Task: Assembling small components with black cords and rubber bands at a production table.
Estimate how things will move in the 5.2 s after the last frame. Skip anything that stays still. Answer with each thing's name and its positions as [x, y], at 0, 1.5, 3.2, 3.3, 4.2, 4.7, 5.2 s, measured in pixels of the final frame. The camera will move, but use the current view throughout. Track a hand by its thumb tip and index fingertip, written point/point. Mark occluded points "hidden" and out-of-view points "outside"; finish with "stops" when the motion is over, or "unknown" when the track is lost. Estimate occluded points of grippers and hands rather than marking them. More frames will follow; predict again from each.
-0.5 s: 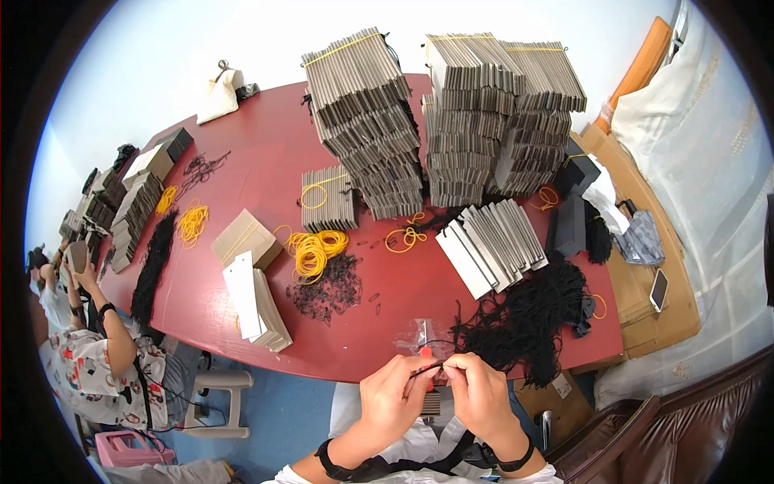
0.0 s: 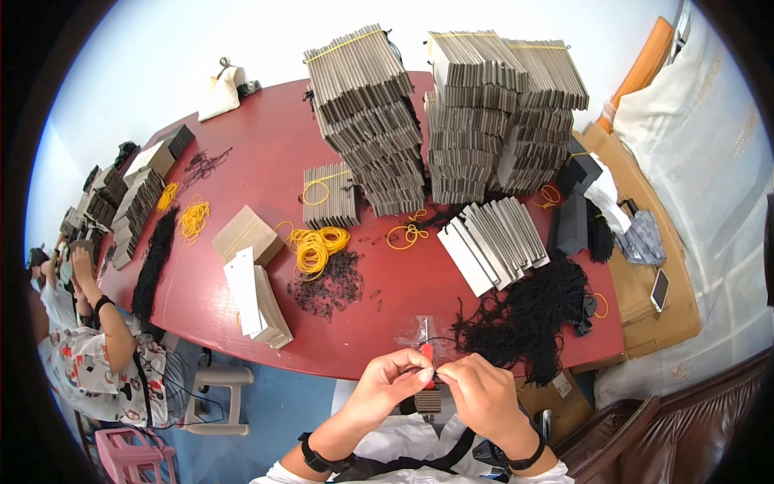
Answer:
black cord: [435, 373] [437, 378] [431, 422] [431, 422] [433, 415] [434, 422] [438, 425]
left hand: [428, 372]/[432, 369] [434, 376]/[441, 371] [367, 396]/[388, 385] [365, 398]/[380, 395] [407, 419]/[420, 413] [421, 422]/[420, 419] [425, 423]/[422, 418]
right hand: [446, 377]/[448, 370] [440, 387]/[441, 364] [472, 423]/[474, 419] [471, 428]/[472, 424] [446, 415]/[442, 415] [446, 423]/[442, 423] [450, 433]/[447, 435]

